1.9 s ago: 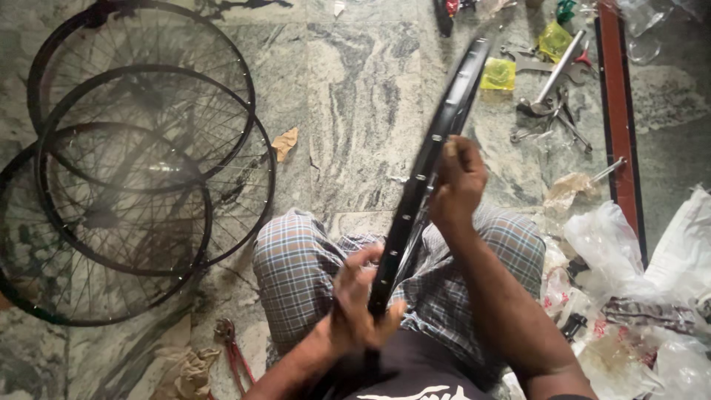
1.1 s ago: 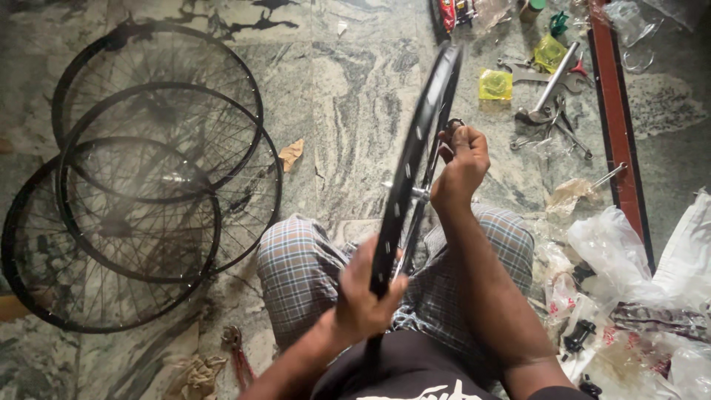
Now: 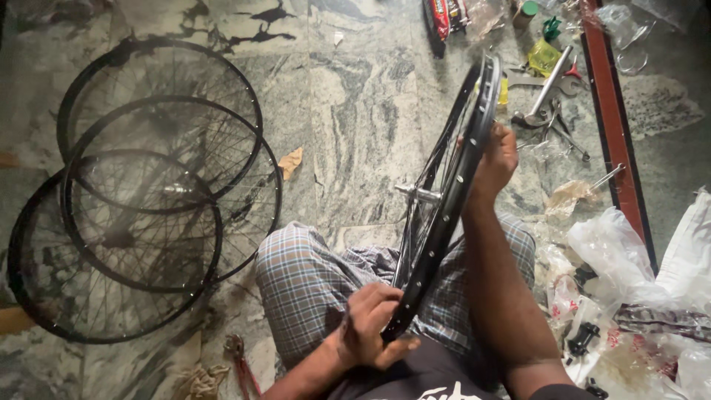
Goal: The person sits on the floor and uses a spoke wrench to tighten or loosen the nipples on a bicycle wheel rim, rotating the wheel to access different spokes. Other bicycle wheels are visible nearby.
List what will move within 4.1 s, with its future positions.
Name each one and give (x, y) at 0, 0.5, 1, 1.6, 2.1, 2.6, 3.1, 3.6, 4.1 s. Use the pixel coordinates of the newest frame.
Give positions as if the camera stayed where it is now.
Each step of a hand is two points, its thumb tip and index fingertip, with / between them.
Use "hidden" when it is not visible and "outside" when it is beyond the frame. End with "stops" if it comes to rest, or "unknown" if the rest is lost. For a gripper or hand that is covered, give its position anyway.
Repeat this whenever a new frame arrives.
black spoked bicycle wheel: (435, 196) (399, 199) (405, 195) (410, 187) (413, 183) (411, 188) (397, 189) (555, 145) (514, 209)
small round metal spoke wrench: hidden (388, 167) (393, 163) (416, 157) (453, 141) (430, 169) (426, 151) (596, 74) (518, 159)
left hand: (418, 341)/(400, 311) (377, 174)/(371, 153) (405, 205)/(390, 177) (421, 212)/(391, 163) (432, 215)/(406, 171) (401, 213)/(391, 180) (364, 243)/(343, 226) (338, 270)/(310, 215) (349, 209)/(336, 182)
right hand: (496, 130)/(481, 136) (401, 167)/(392, 172) (399, 162)/(392, 168) (420, 154)/(413, 161) (467, 145)/(459, 150) (432, 161)/(429, 170) (439, 144)/(433, 150) (610, 90)/(592, 104) (519, 160)/(515, 164)

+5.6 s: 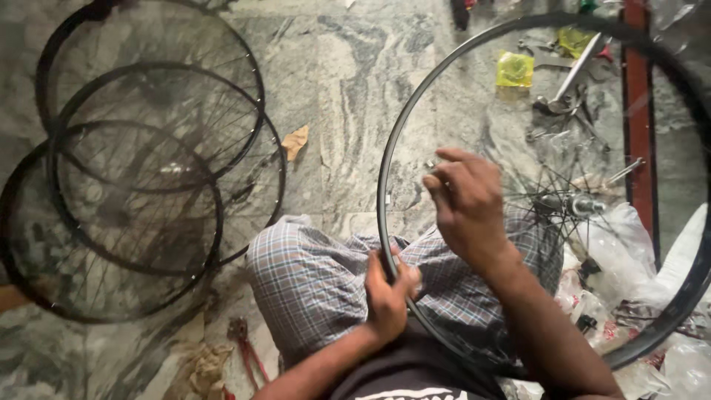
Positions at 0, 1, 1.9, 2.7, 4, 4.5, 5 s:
black spoked bicycle wheel: (555, 204) (549, 203) (557, 205) (543, 202) (537, 191) (537, 196) (543, 198)
small round metal spoke wrench: (433, 169) (449, 194) (407, 213) (391, 227) (422, 230) (407, 231) (395, 237)
left hand: (408, 260)/(400, 248) (385, 171)/(377, 157) (404, 147)/(395, 114) (413, 122)/(413, 99) (414, 128)/(409, 98) (418, 129)/(409, 92) (416, 132)/(411, 98)
right hand: (427, 178)/(436, 177) (441, 190)/(447, 191) (407, 218)/(408, 210) (398, 234)/(392, 220) (418, 244)/(425, 232) (402, 242)/(411, 232) (404, 253)/(397, 238)

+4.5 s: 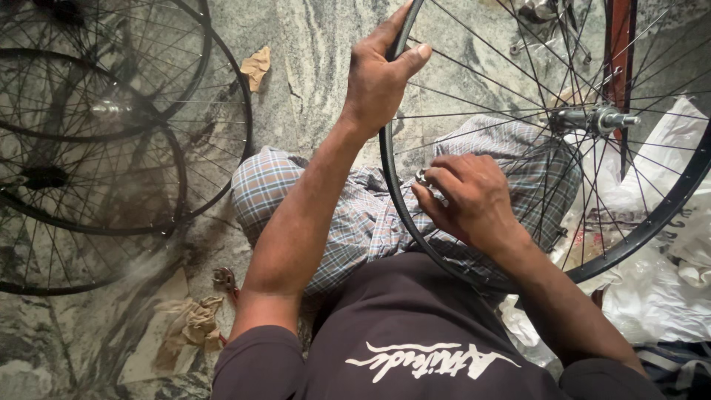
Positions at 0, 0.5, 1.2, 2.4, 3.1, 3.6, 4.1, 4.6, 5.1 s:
small round metal spoke wrench: (424, 179) (412, 187) (414, 180) (419, 192) (417, 192) (417, 196) (430, 188) (420, 188) (420, 192)
left hand: (429, 48)/outside (425, 54)/(414, 7) (428, 51)/(414, 1) (430, 55)/(416, 4) (440, 49)/outside (426, 60)/(414, 14) (430, 53)/(415, 2) (433, 53)/(419, 1) (426, 60)/(414, 14)
right hand: (420, 192)/(430, 179) (424, 205)/(415, 189) (421, 203)/(425, 194) (426, 202)/(425, 190) (424, 204)/(413, 183) (420, 209)/(419, 184) (425, 197)/(437, 185) (422, 196)/(430, 184) (424, 211)/(420, 190)

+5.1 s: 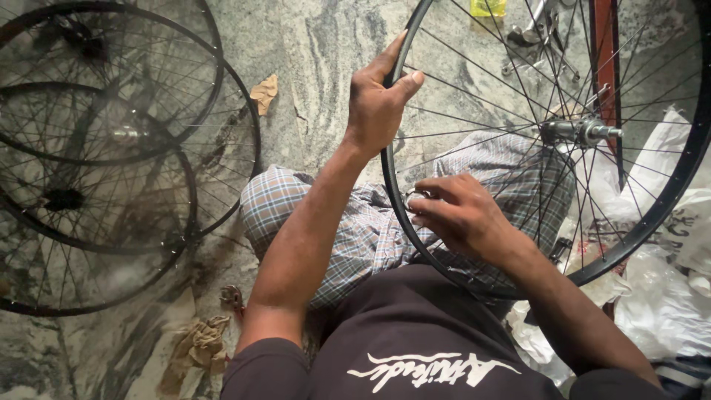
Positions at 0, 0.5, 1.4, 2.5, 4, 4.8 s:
small round metal spoke wrench: (414, 202) (414, 201) (410, 194) (402, 182) stops
right hand: (418, 220)/(413, 200) (428, 221)/(421, 204) (419, 208)/(413, 192) (406, 185)/(403, 169) (401, 195)/(401, 179) (415, 188)/(407, 168)

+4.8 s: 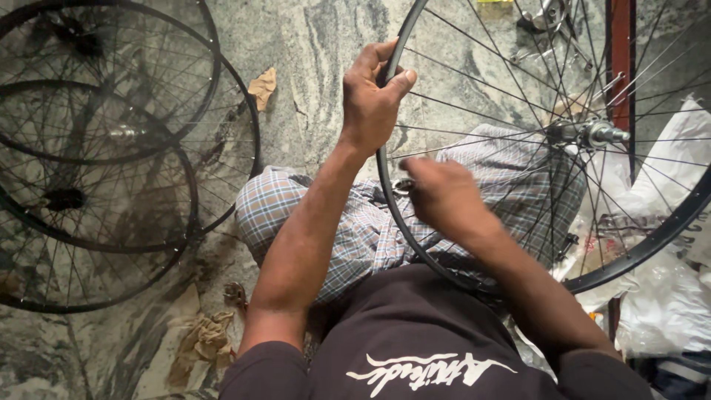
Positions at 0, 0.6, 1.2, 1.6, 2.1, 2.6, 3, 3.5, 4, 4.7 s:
black spoked bicycle wheel: (575, 133) (577, 136) (576, 136) (573, 136) (576, 134) (563, 128) (573, 129) (573, 122) (575, 126) (572, 150)
small round metal spoke wrench: (403, 186) (413, 188) (419, 174) (407, 182) (413, 181) (409, 205) (401, 189) (399, 179) (394, 174) (388, 186)
left hand: (413, 71)/(405, 46) (411, 75)/(402, 49) (413, 73)/(402, 45) (412, 72)/(399, 45) (412, 71)/(402, 44) (401, 70)/(384, 30) (402, 70)/(387, 37) (402, 72)/(391, 45) (404, 76)/(395, 42) (410, 80)/(403, 46)
right hand: (418, 191)/(410, 171) (404, 196)/(402, 178) (415, 190)/(425, 179) (404, 193)/(414, 182) (417, 187)/(418, 178) (412, 212)/(407, 202) (411, 186)/(402, 173) (402, 181)/(397, 165) (402, 192)/(401, 173) (395, 204)/(394, 186)

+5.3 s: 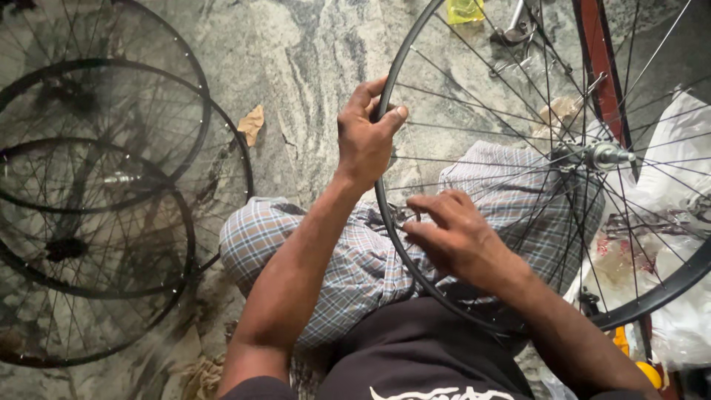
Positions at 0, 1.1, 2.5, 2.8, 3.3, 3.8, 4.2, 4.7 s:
black spoked bicycle wheel: (580, 156) (564, 141) (569, 144) (599, 166) (595, 170) (568, 144) (566, 139) (563, 135)
small round metal spoke wrench: (409, 217) (402, 213) (399, 211) (407, 205) (407, 213) (401, 201) stops
left hand: (403, 109)/(392, 79) (395, 102)/(381, 68) (401, 105)/(387, 76) (419, 111)/(408, 73) (430, 91)/(412, 68) (398, 100)/(387, 66) (396, 100)/(383, 66) (394, 100)/(379, 67)
right hand: (415, 241)/(411, 221) (410, 234)/(409, 218) (407, 223)/(407, 211) (410, 222)/(416, 212) (412, 242)/(412, 226) (403, 204)/(398, 195) (403, 212)/(399, 194) (404, 209)/(402, 189)

